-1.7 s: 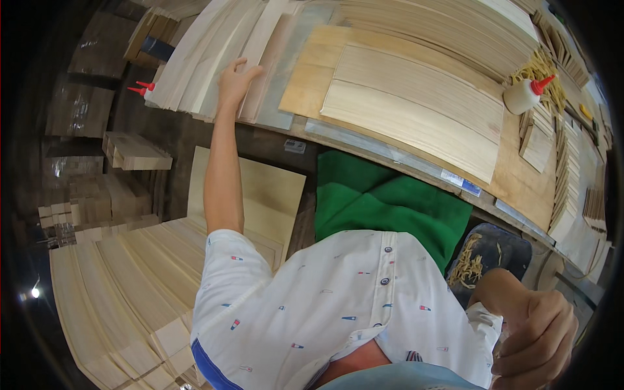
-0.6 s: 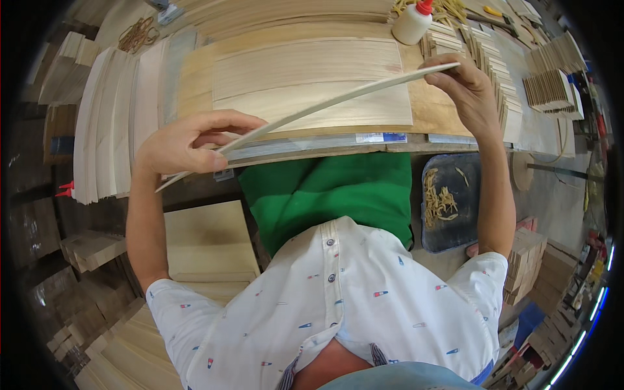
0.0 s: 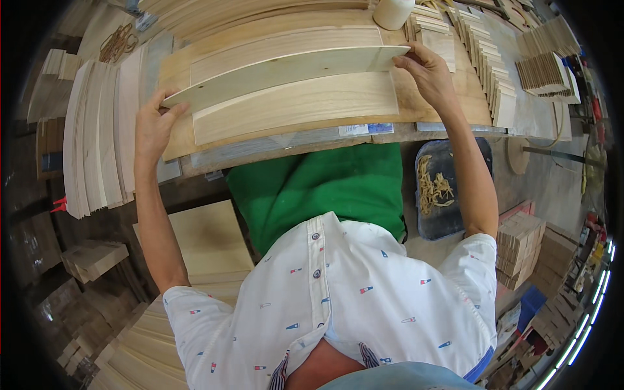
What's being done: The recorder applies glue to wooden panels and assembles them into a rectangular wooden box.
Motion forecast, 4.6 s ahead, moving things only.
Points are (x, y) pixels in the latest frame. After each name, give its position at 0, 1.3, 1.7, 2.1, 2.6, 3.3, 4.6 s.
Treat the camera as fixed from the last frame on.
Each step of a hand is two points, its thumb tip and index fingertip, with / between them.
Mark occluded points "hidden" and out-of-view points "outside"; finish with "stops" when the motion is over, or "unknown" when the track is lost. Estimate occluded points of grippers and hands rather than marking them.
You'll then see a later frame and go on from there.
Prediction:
small wooden end piece: (439, 47) (439, 47) (439, 47) (439, 47) (439, 47) (442, 49) (407, 80)
left hand: (185, 105)/(181, 93) (195, 96)/(189, 82) (194, 95)/(188, 83) (194, 95)/(187, 85) (196, 96)/(191, 75) (277, 72)/(273, 65) (278, 69)/(275, 62)
right hand: (394, 57)/(393, 50) (406, 57)/(403, 49) (407, 58)/(403, 49) (407, 60)/(404, 51) (398, 62)/(398, 57) (425, 67)/(459, 57) (408, 97)/(419, 77)

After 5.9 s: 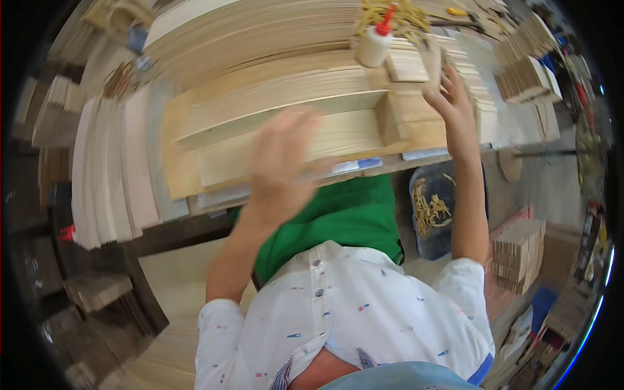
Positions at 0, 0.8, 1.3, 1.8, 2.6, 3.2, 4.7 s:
long pale wooden panel: (278, 95) (278, 95) (278, 95) (278, 95) (289, 93) (226, 42) (295, 123)
small wooden end piece: (433, 66) (178, 167) (184, 163) (181, 167) (183, 167) (184, 167) hidden
left hand: (333, 164)/(321, 112) (184, 177)/(183, 174) (195, 170)/(187, 163) (191, 178)/(162, 157) (257, 112)/(254, 80) (182, 37)/(187, 26) (243, 180)/(251, 111)
right hand: (425, 94)/(446, 69) (409, 121)/(409, 99) (406, 121)/(406, 100) (420, 118)/(420, 95) (435, 116)/(432, 104) (441, 111)/(434, 90) (408, 155)/(399, 76)

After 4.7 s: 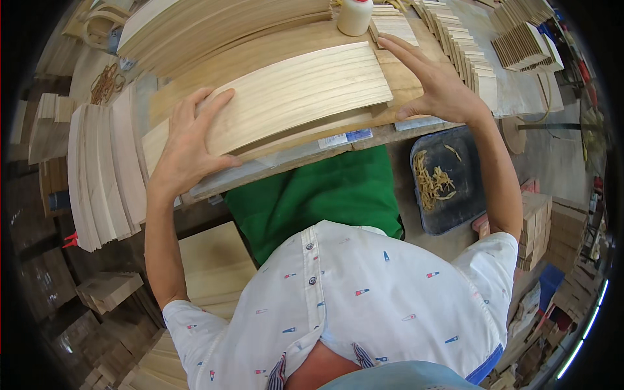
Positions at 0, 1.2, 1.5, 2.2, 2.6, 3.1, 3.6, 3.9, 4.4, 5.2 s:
long pale wooden panel: (293, 137) hidden hidden hidden hidden hidden (270, 68) stops
long pale wooden panel: (273, 100) (236, 121) (236, 120) (253, 112) (259, 112) (275, 136) (283, 122) (287, 121) (286, 118) (283, 119)
left hand: (226, 164)/(227, 94) (166, 197)/(149, 132) (173, 187)/(163, 120) (160, 152)/(167, 139) (157, 148)/(172, 146) (163, 174)/(179, 163) (193, 167)/(163, 113) (196, 173)/(162, 121) (182, 165)/(161, 115) (140, 178)/(138, 156)
right hand: (398, 124)/(381, 40) (397, 121)/(379, 46) (398, 122)/(381, 48) (405, 68)/(400, 71) (388, 65)/(378, 74) (398, 90)/(381, 94) (396, 108)/(383, 40) (397, 112)/(385, 46) (381, 41)/(377, 46) outside

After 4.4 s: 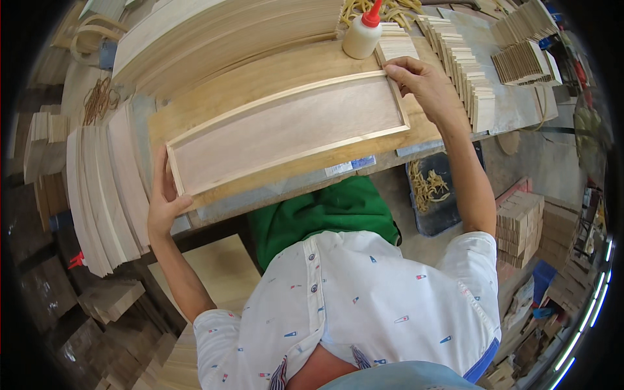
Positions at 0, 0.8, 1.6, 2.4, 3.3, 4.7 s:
thin plywood strip: (291, 130) (287, 129) (287, 129) (287, 129) (280, 129) (277, 124)
long pale wooden panel: (279, 95) (278, 96) (278, 96) (278, 96) (267, 98) (266, 96)
long pale wooden panel: (297, 156) (295, 158) (295, 158) (295, 158) (283, 151) (284, 151)
yellow rubber band: hidden hidden hidden (290, 175) (268, 110) hidden
left hand: (194, 198)/(165, 143) (150, 210)/(143, 182) (160, 184)/(148, 163) (171, 202)/(164, 181) (175, 156)/(174, 136) (178, 174)/(167, 146)
right hand: (387, 68)/(382, 71) outside outside (423, 110)/(415, 91) (407, 73)/(397, 63) (404, 70)/(393, 64)

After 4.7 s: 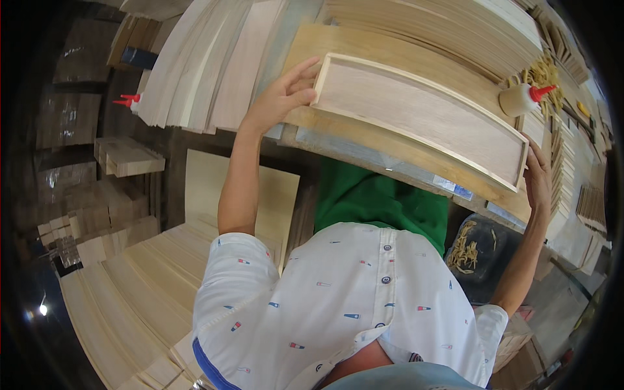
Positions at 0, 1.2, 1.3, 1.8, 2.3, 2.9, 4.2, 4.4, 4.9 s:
thin plywood strip: (424, 112) (425, 118) (425, 119) (414, 149) (428, 120) (423, 131) (425, 124) stops
long pale wooden panel: (436, 85) (438, 88) (439, 89) (432, 114) (420, 154) (418, 155) (418, 148) stops
long pale wooden panel: (414, 136) (419, 141) (420, 142) (410, 176) (437, 93) (436, 106) (435, 97) stops
small wooden end piece: (522, 165) (515, 162) (515, 162) (508, 197) (523, 160) (519, 163) stops
small wooden end piece: (321, 80) (316, 79) (317, 80) (308, 106) (328, 74) (321, 95) (330, 82) stops
yellow rubber band: hidden hidden hidden hidden hidden hidden (572, 81) (562, 69) (543, 36)
left hand: (319, 84)/(320, 55) (306, 51)/(318, 51) (305, 59)/(316, 57) (288, 94)/(296, 81) (302, 119)/(302, 40) (324, 129)/(313, 62) (271, 95)/(273, 79) (329, 95)/(334, 75) (318, 109)/(325, 91)
right hand: (528, 148)/(522, 136) (526, 132)/(514, 135) (529, 136)/(515, 139) (527, 179)/(498, 176) (516, 197)/(540, 137) (533, 179)/(538, 152) unknown

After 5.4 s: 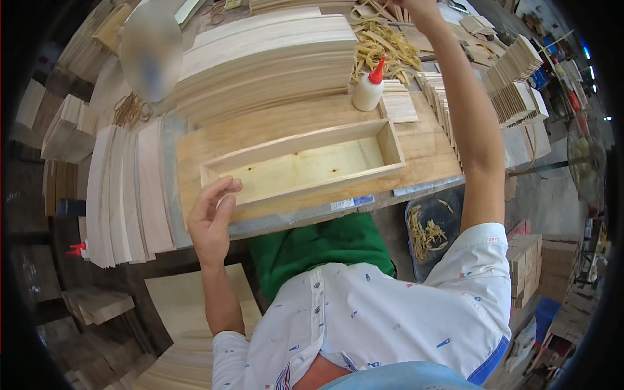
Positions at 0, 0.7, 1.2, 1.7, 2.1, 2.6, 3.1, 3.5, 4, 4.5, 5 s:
thin plywood strip: (304, 170) (304, 170) (304, 170) (303, 167) (304, 166) (302, 171) (307, 174) (306, 178) (310, 169) (280, 175) (299, 170)
long pale wooden panel: (312, 190) (312, 190) (312, 190) (308, 187) (310, 187) (307, 194) (314, 196) (315, 206) (312, 194) (325, 189) (296, 195)
small wooden end piece: (210, 177) (210, 177) (210, 177) (213, 186) (215, 185) (212, 187) (212, 192) (210, 195) (211, 178) (222, 185) (218, 187)
yellow rubber band: (354, 58) (312, 182) (289, 157) hidden hidden hidden hidden hidden hidden hidden hidden
left hand: (228, 199)/(226, 180) (226, 203)/(230, 178) (203, 188)/(196, 167) (198, 160)/(206, 159) (197, 166)/(207, 167) (199, 160)/(206, 158) (197, 170)/(203, 163) (194, 176)/(200, 169) (273, 148)/(274, 122) (376, 127)/(386, 116) (392, 175)/(383, 164)
right hand: outside (394, 165)/(385, 155) (410, 128)/(404, 116) (404, 115)/(393, 115) (402, 120)/(391, 117) (402, 120)/(388, 120) (390, 121)/(382, 124) (390, 123)/(387, 124) (395, 127)/(388, 123) (387, 127)/(380, 126) (387, 126)/(381, 121)

